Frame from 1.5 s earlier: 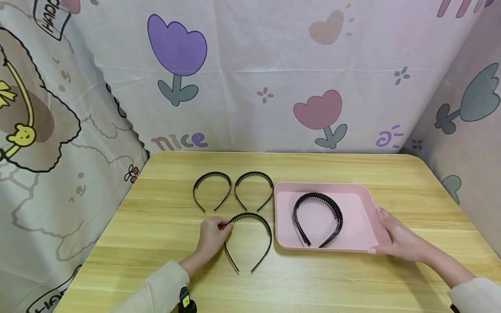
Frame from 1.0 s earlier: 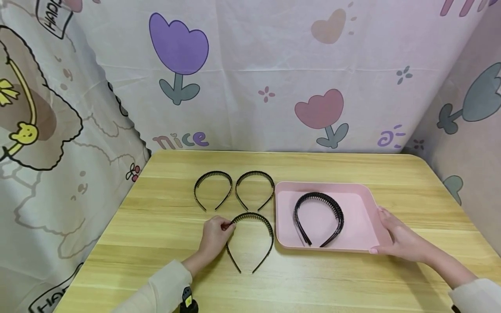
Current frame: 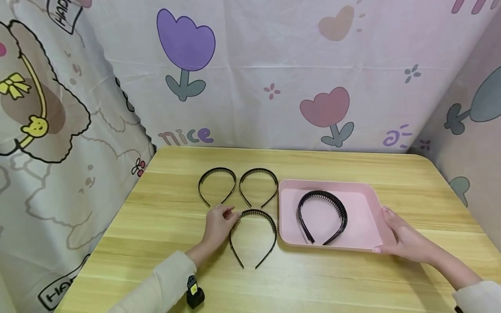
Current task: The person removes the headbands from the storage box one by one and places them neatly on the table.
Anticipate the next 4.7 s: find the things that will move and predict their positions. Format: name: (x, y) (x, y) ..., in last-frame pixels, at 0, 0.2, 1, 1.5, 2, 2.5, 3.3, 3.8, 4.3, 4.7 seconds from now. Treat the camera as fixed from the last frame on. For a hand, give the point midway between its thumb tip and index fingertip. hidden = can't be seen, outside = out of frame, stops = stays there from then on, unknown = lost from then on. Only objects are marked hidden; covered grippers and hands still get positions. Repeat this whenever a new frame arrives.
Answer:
left hand: (233, 213) (237, 207) (268, 194) (286, 188) (299, 189) (306, 193) stops

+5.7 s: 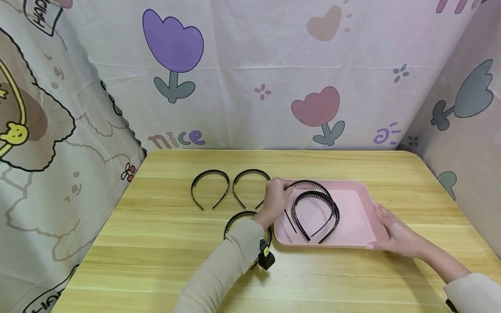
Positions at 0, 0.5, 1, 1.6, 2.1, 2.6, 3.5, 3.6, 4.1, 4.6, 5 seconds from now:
black toothed headband: (308, 206) (298, 205) (283, 202) (271, 205) (261, 206) (249, 209) (227, 220) (225, 221) (212, 229) (201, 236) (197, 240)
left hand: (290, 187) (278, 187) (262, 185) (251, 189) (241, 190) (228, 195) (206, 207) (203, 208) (190, 216) (178, 224) (173, 228)

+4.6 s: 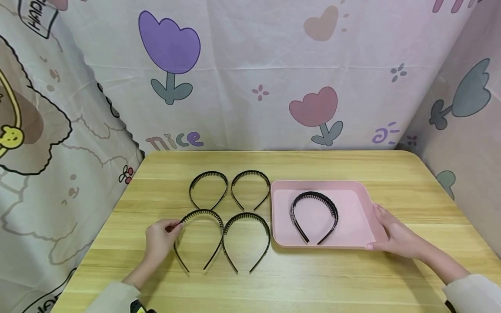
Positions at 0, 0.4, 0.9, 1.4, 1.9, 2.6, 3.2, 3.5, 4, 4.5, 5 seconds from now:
left hand: (176, 226) (171, 230) (171, 233) (171, 232) (171, 230) (182, 216) (207, 207) (218, 203) (235, 200) (253, 196) (278, 200)

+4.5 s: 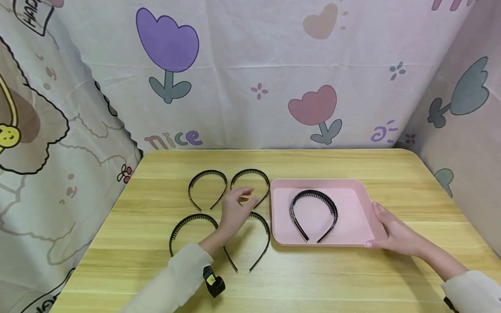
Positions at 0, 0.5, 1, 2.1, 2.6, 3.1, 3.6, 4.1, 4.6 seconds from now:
left hand: (253, 195) (278, 199) (292, 198) (294, 203) (292, 204) (292, 204) (292, 201) (292, 198) (286, 198)

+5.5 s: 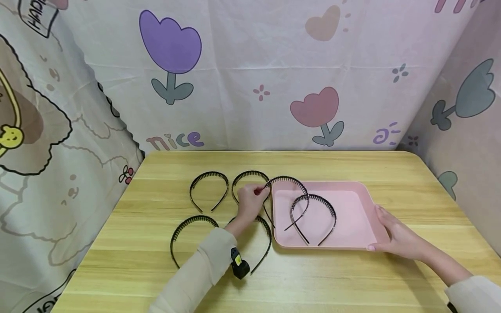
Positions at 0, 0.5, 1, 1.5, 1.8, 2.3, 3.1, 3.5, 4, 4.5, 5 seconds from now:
black toothed headband: (287, 202) (268, 199) (255, 200) (244, 198) (238, 197) (227, 196) (208, 196) (199, 196) (189, 194) (180, 192) (170, 193)
left hand: (263, 190) (245, 188) (232, 189) (221, 188) (214, 187) (203, 188) (182, 189) (173, 189) (162, 188) (153, 187) (142, 190)

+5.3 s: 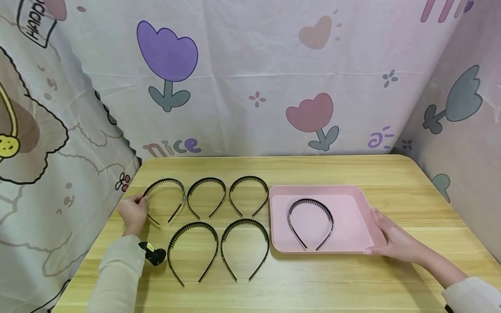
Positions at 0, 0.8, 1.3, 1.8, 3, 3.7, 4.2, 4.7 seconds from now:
left hand: (136, 198) (136, 202) (137, 201) (137, 200) (136, 200) (136, 193) (144, 189) (157, 190)

